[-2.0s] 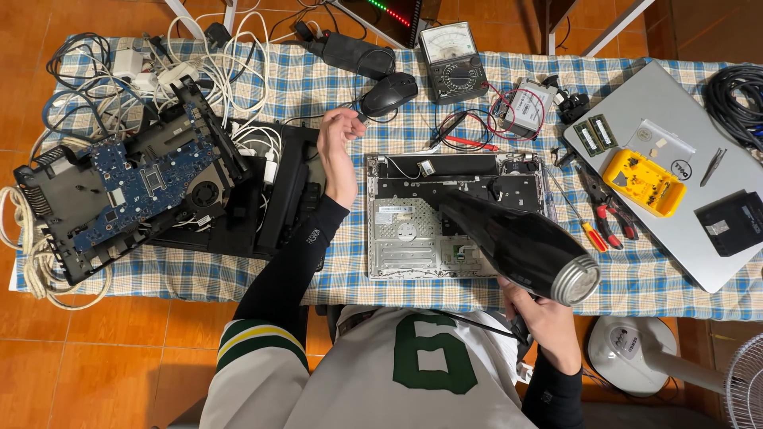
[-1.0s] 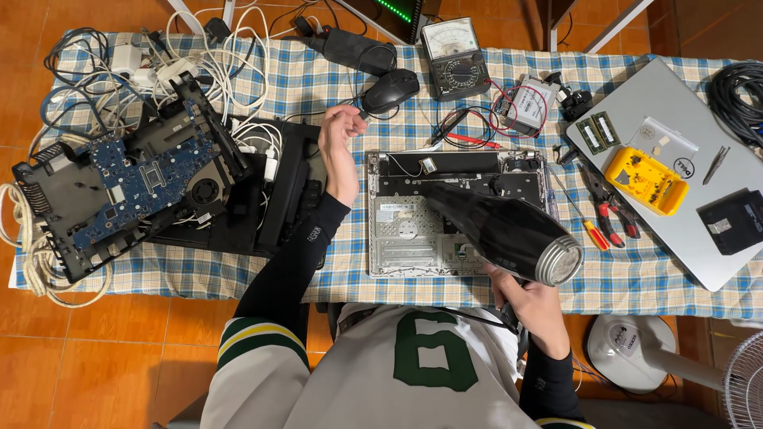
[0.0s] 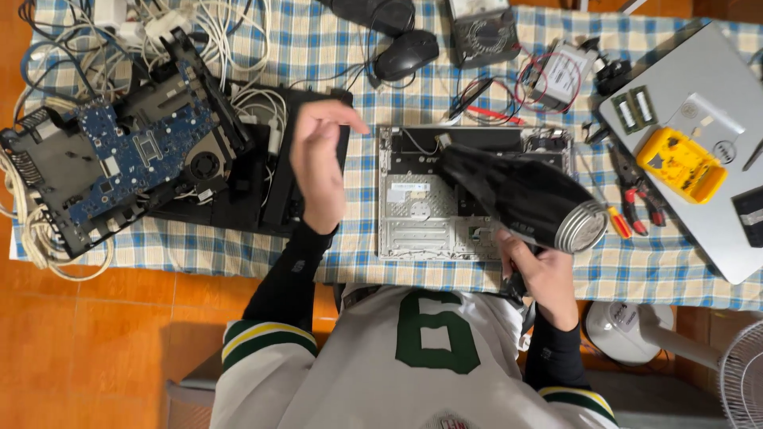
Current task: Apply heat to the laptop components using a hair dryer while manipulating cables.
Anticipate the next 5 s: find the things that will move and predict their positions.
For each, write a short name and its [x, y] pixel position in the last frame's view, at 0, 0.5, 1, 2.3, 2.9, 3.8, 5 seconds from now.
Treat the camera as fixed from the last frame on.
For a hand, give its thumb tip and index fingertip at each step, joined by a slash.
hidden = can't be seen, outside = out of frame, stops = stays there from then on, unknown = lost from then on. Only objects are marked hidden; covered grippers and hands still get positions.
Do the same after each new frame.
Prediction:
black hair dryer: [525, 198] [513, 203] [523, 204] [518, 205] [522, 208] [510, 199] [504, 207]
left hand: [326, 126]/[349, 120] [345, 195]/[359, 189] [384, 225]/[385, 211] stops
right hand: [505, 237]/[503, 244] [494, 246]/[488, 240] [504, 243]/[499, 238] [499, 247]/[491, 238] [504, 249]/[497, 241] [489, 242]/[482, 234] [484, 249]/[479, 236]

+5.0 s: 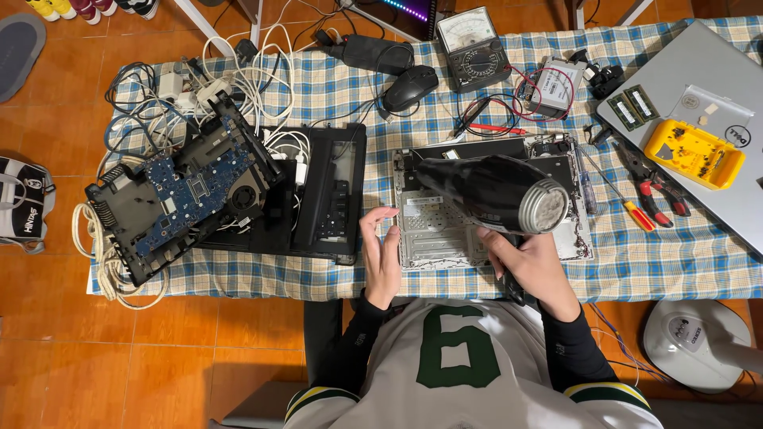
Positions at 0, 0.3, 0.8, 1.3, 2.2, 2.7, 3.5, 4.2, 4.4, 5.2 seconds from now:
black hair dryer: [496, 193] [495, 192] [499, 194] [501, 196] [502, 196] [506, 197] [498, 195] [486, 200] [494, 208] [510, 214]
right hand: [484, 234]/[479, 223] [483, 233]/[479, 225] [485, 234]/[483, 230] [488, 237]/[485, 236] [489, 238]/[484, 233] [491, 238]/[487, 231] [487, 236]/[482, 231] [475, 239]/[475, 235] [483, 248]/[482, 246] [495, 256]/[494, 263]

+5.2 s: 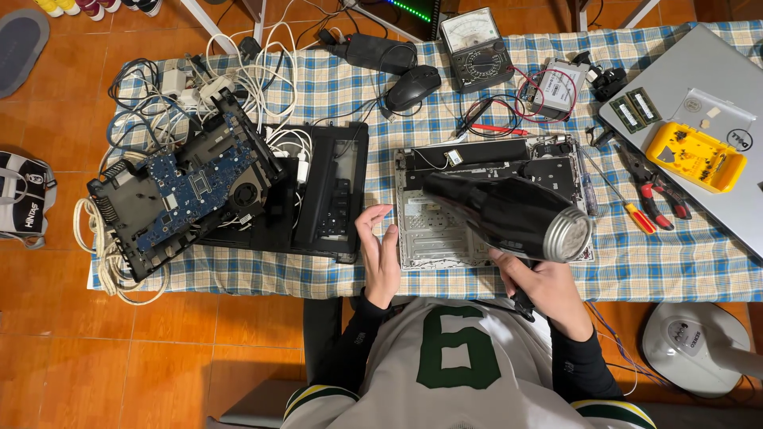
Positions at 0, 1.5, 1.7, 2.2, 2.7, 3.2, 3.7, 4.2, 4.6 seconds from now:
black hair dryer: [513, 216] [505, 218] [505, 217] [506, 219] [504, 218] [497, 229] [497, 259] [499, 271] [499, 278]
left hand: [392, 225]/[383, 207] [392, 226]/[384, 207] [392, 226]/[384, 207] [391, 226]/[383, 207] [390, 227]/[382, 207] [386, 227]/[380, 207] [375, 228]/[375, 205] stops
right hand: [497, 258]/[496, 265] [492, 258]/[489, 254] [494, 258]/[488, 251] [496, 260]/[488, 257] [493, 258]/[488, 256] [493, 271]/[486, 257] [504, 306]/[497, 284] [509, 318]/[506, 293] [507, 325]/[510, 282]

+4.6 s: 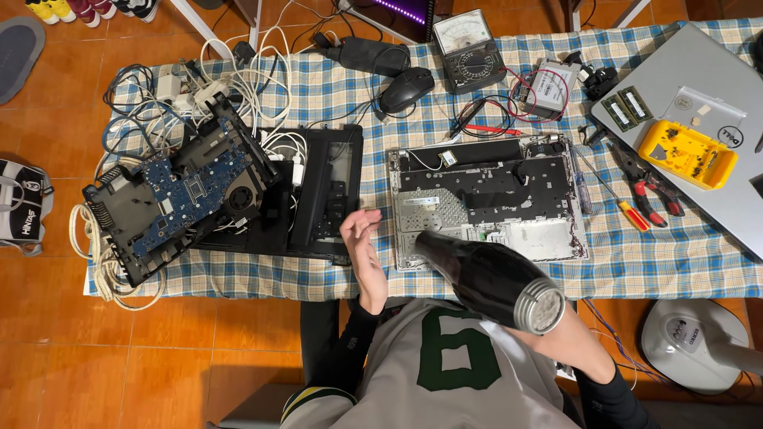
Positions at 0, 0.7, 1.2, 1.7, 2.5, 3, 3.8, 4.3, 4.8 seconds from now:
black hair dryer: [494, 280] [474, 285] [581, 295] [674, 295] [652, 239] [653, 232] [627, 207] [586, 209] [556, 207]
left hand: [364, 234]/[365, 211] [351, 234]/[357, 211] [352, 234]/[354, 211] [388, 231]/[379, 214] [425, 248]/[391, 215] [416, 239]/[395, 214] [415, 237]/[397, 213] [416, 228]/[397, 209] [412, 231]/[399, 212]
right hand: [502, 327]/[504, 284] [491, 330]/[493, 293] [607, 319]/[596, 279] [669, 344]/[665, 309] [615, 272]/[618, 278] [613, 264]/[612, 261] [588, 242]/[585, 243] [556, 245]/[558, 255] [527, 244]/[530, 253]

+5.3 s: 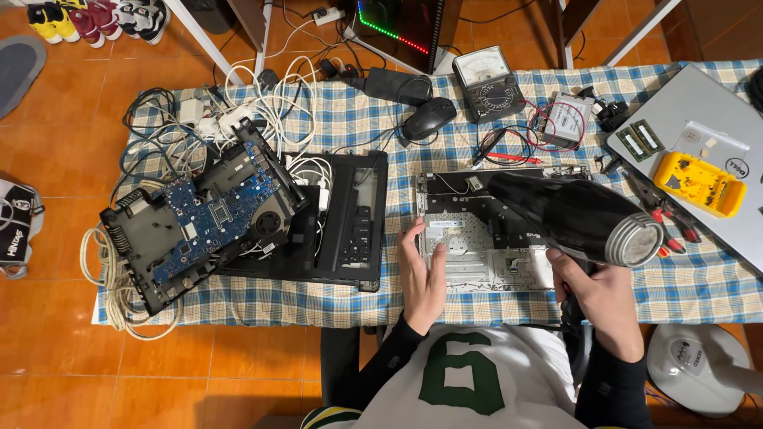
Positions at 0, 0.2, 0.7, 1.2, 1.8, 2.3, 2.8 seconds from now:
black hair dryer: [578, 218] [568, 215] [571, 216] [572, 217] [546, 209] [470, 105] [364, 103]
left hand: [439, 246]/[423, 226] [436, 245]/[422, 225] [441, 247]/[425, 226] [445, 249]/[431, 230] [431, 253]/[408, 231] [440, 264]/[418, 235] [416, 250]/[382, 216]
right hand: [552, 254]/[555, 259] [545, 252]/[546, 254] [547, 253]/[547, 251] [555, 257]/[552, 250] [540, 255]/[530, 253] [458, 152]/[447, 151] [357, 120]/[343, 135]

